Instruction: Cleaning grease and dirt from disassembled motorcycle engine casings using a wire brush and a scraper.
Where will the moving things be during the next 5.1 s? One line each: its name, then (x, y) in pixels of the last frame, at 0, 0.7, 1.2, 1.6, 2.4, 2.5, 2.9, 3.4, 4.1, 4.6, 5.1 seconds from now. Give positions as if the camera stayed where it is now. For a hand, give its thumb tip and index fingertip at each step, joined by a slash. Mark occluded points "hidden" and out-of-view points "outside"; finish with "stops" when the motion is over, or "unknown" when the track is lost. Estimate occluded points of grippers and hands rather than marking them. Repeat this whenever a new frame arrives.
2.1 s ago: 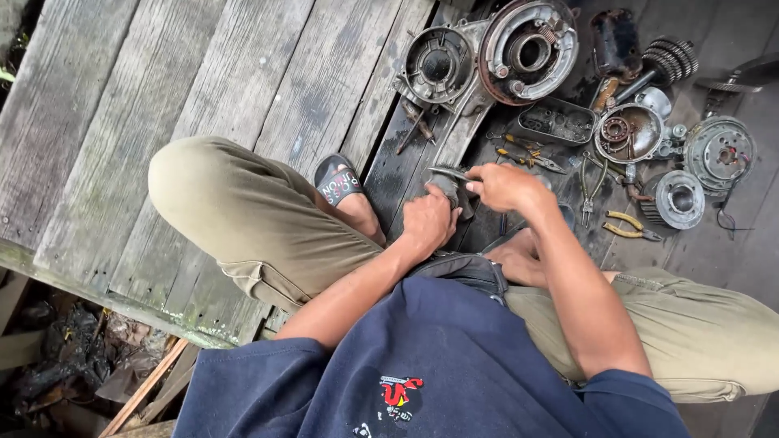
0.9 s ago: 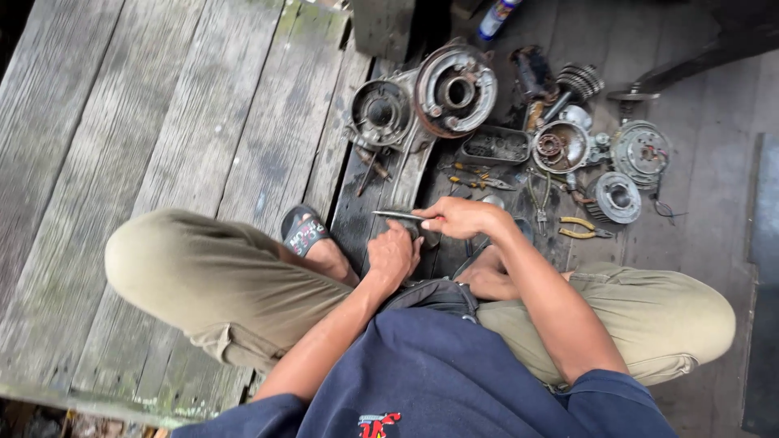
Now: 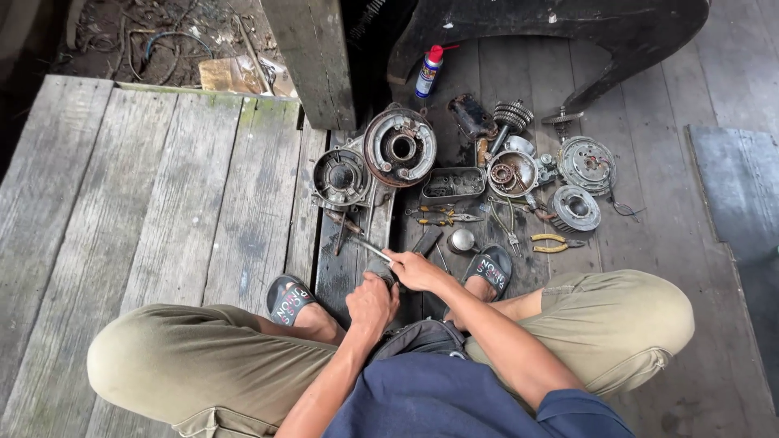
wire brush with red handle: (382, 254) (378, 254) (382, 260) (383, 260) (394, 259) (392, 253) (386, 242) (386, 254) (392, 250) (406, 241) (391, 260)
left hand: (396, 288)/(362, 277) (388, 279)/(362, 280) (386, 285)/(360, 283) (383, 279)/(357, 277) (385, 281)/(358, 281) (387, 278)/(359, 281) (386, 277)/(359, 282) (388, 284)/(361, 287) (394, 288)/(360, 283) (382, 296)/(356, 281) (349, 290)/(345, 281)
right hand: (392, 265)/(382, 255) (389, 263)/(378, 251) (395, 271)/(385, 260) (400, 271)/(390, 260) (403, 268)/(394, 257) (402, 263)/(389, 247) (398, 253)/(389, 241) (396, 258)/(390, 253) (405, 254)/(400, 250) (418, 258)/(411, 241) (397, 272)/(397, 272)

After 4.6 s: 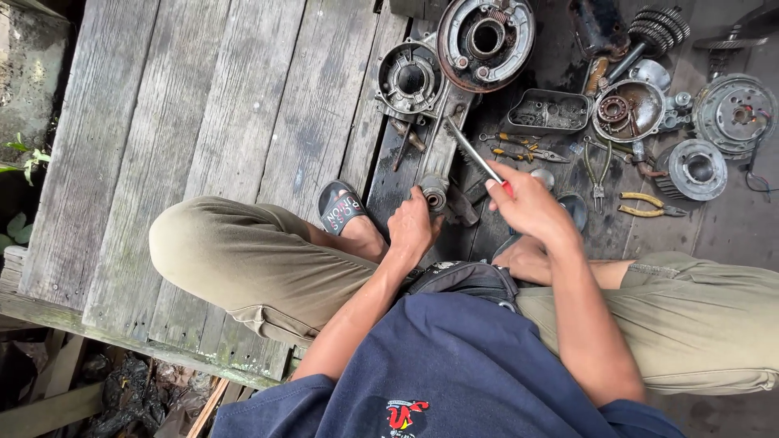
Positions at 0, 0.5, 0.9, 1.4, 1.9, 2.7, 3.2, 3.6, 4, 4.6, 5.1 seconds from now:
wire brush with red handle: (483, 165) (458, 184) (457, 175) (463, 182) (464, 187) (466, 185) (459, 178) (459, 180) (455, 170) stops
left hand: (440, 220)/(416, 199) (407, 207)/(404, 197) (426, 215)/(408, 195) (444, 214)/(411, 172) (445, 208)/(409, 171) stops
right hand: (494, 188)/(489, 166) (463, 198)/(461, 197) (457, 189)/(458, 192) (472, 200)/(466, 183) (477, 201)/(469, 191) (475, 196)/(473, 188) (461, 192)/(460, 185) (462, 187)/(461, 184) (461, 179)/(463, 177) (467, 170)/(469, 170) (469, 172)/(468, 168)

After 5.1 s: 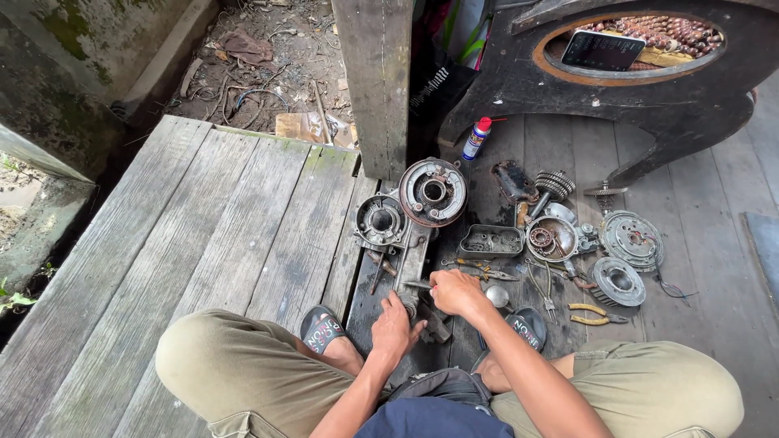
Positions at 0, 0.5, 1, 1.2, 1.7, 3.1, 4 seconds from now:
wire brush with red handle: (428, 286) (424, 289) (438, 295) (441, 302) (438, 306) (437, 308) (447, 312)
left hand: (422, 324)/(388, 293) (422, 325)/(387, 295) (424, 337)/(389, 309) (425, 332)/(390, 315) (430, 335)/(399, 330) (434, 345)/(404, 337) (434, 346)/(405, 336)
right hand: (437, 290)/(435, 288) (432, 292)/(433, 298) (446, 298)/(444, 302) (452, 304)/(450, 307) (444, 311)/(443, 316) (447, 314)/(446, 316) (463, 311)/(455, 307)

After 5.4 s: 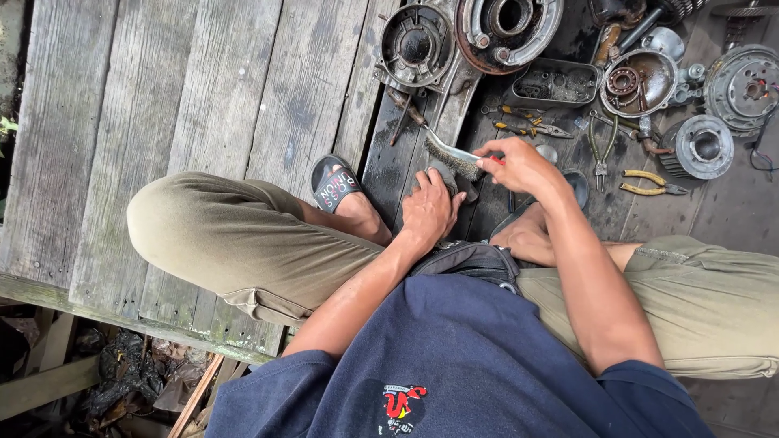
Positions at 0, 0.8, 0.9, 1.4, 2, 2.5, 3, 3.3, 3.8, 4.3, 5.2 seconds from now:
wire brush with red handle: (469, 157) (470, 150) (471, 150) (471, 157) (471, 144) (470, 154) (472, 141) (469, 150) (471, 150) (470, 154) (472, 118)
right hand: (483, 163)/(477, 156) (496, 164)/(482, 155) (500, 164)/(484, 154) (493, 178)/(484, 163) (489, 163)/(475, 146) (484, 165)/(477, 159) (482, 152)/(477, 144) (481, 166)/(474, 154) (477, 171)/(474, 151) (477, 176)/(470, 154) (474, 137)/(475, 115)

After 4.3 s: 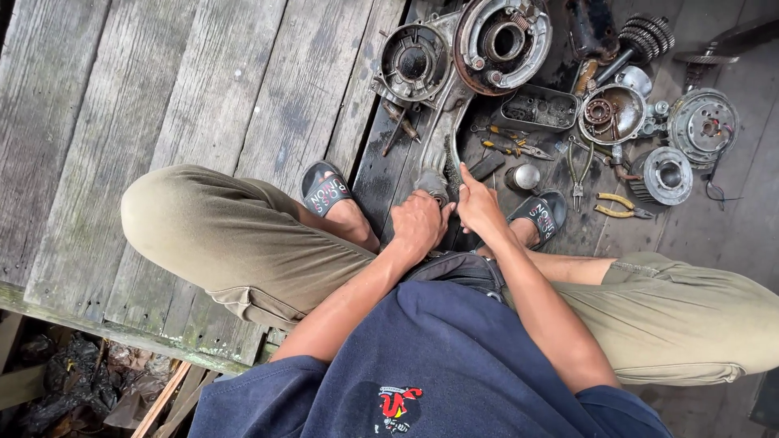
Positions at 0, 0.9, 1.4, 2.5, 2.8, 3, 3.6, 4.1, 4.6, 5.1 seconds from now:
wire brush with red handle: (459, 168) (462, 135) (461, 180) (469, 184) (462, 208) (493, 159) (466, 180) (468, 168) (459, 177) (460, 181)
right hand: (465, 189)/(459, 169) (463, 152)/(464, 133) (472, 195)/(466, 177) (480, 191)/(474, 176) (465, 218)/(462, 208) (506, 175)/(503, 162) (479, 198)/(469, 180) (476, 188)/(473, 171) (473, 197)/(465, 185) (481, 208)/(469, 193)

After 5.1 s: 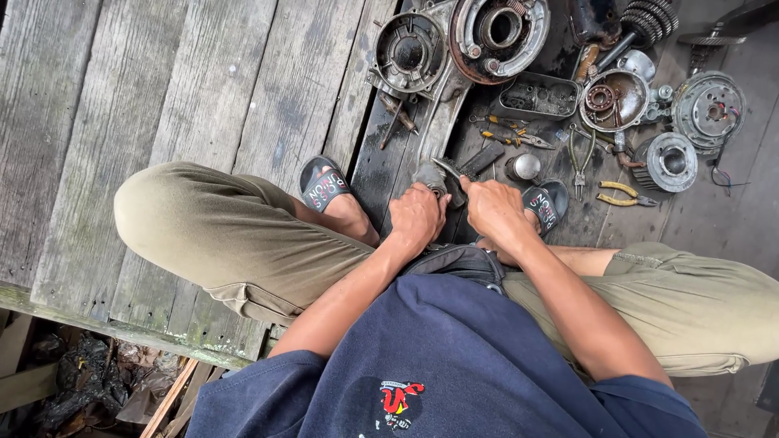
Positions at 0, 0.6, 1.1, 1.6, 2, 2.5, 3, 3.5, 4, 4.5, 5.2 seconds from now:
right hand: (479, 202)/(467, 187) (476, 198)/(469, 195) (476, 186)/(465, 170) (470, 197)/(464, 178) (473, 207)/(468, 190) (472, 185)/(464, 169) (475, 196)/(466, 183) (466, 188)/(461, 166) (471, 193)/(458, 183) (454, 196)/(452, 177) (471, 194)/(467, 183)

